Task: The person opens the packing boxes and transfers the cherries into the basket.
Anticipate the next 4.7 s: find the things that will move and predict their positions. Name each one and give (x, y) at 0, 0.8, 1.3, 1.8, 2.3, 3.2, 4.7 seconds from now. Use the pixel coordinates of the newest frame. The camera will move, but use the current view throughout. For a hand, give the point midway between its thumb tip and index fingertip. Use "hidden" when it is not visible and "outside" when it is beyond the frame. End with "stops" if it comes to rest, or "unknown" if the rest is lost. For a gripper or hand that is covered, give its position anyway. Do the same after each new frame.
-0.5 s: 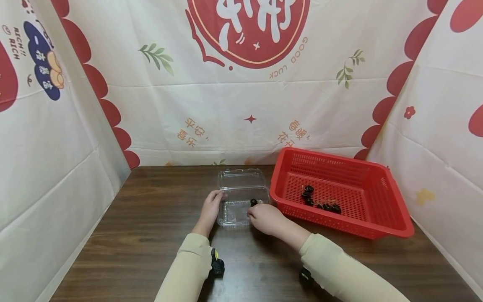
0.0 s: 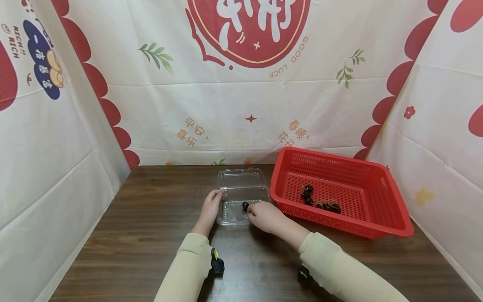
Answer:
pair of dark cherries: (246, 206) (247, 207) (243, 201) (244, 198) (251, 194) (279, 186) (330, 185)
right hand: (255, 215) (252, 211) (251, 209) (251, 207) (261, 202) (297, 184) (347, 181)

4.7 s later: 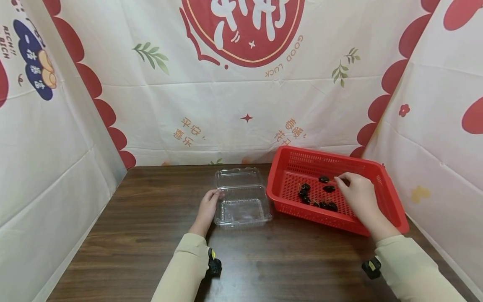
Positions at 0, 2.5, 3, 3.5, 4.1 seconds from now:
pair of dark cherries: (327, 184) hidden (342, 202) (342, 202) hidden

